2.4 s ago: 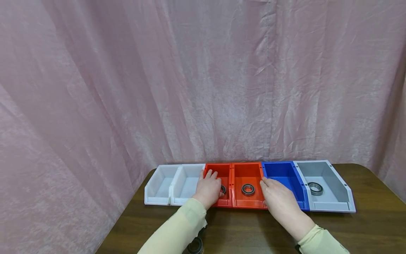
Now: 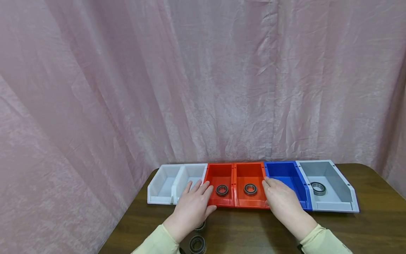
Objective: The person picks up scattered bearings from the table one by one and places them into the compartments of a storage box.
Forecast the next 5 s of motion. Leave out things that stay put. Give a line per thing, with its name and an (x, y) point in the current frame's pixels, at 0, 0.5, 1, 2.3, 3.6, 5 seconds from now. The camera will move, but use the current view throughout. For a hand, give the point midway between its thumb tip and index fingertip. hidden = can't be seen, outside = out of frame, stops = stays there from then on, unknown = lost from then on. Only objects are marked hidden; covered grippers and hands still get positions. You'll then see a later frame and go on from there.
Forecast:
left hand: (213, 196) (213, 204) (210, 214) (201, 240) (197, 245) (197, 245)

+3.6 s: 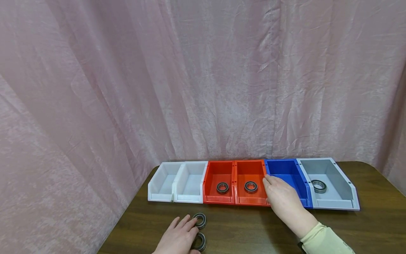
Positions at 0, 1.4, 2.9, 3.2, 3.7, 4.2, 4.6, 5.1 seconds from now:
metal ball bearing: (198, 241) (198, 241) (195, 226) (194, 221) (193, 213) (192, 208) (193, 203) (192, 198)
left hand: (198, 242) (198, 242) (194, 228) (193, 223) (192, 214) (191, 209) (191, 204) (191, 199)

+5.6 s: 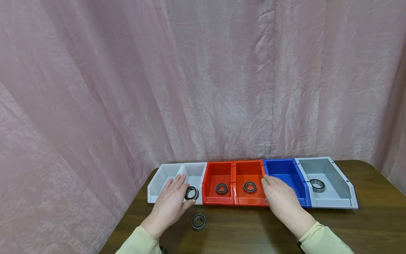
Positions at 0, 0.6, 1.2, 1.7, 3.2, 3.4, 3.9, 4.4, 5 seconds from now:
metal ball bearing: (191, 193) (192, 187) (191, 184) (192, 181) (194, 181) (194, 182) (194, 183) (194, 184) (195, 186)
left hand: (190, 194) (191, 188) (190, 183) (191, 181) (192, 181) (193, 182) (193, 183) (193, 185) (194, 189)

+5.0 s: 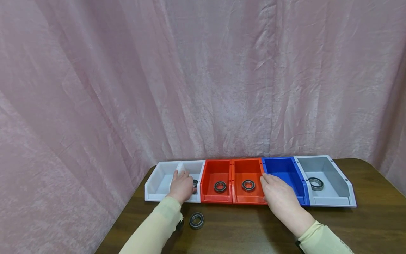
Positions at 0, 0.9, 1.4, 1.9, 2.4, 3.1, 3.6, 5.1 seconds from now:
left hand: (192, 187) (192, 187) (192, 188) (193, 184) (191, 178) (189, 179) (190, 183) (195, 207)

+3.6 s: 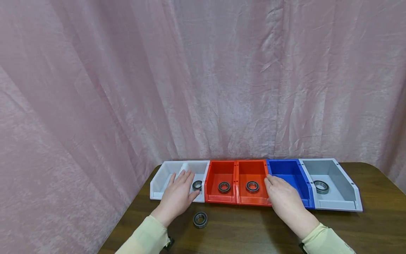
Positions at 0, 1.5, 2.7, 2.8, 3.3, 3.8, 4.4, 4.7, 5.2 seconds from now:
left hand: (195, 183) (199, 206) (201, 216) (201, 216) stops

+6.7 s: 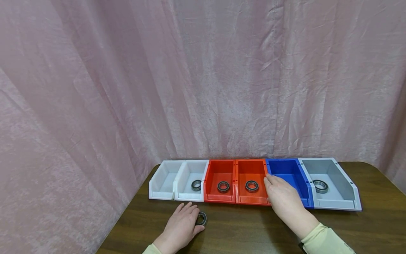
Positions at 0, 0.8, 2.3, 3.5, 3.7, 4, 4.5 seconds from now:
metal ball bearing: (200, 219) (199, 218) (192, 207) (184, 196) (182, 194) (181, 190) (177, 185)
left hand: (200, 220) (199, 219) (192, 208) (184, 196) (182, 194) (180, 191) (177, 185)

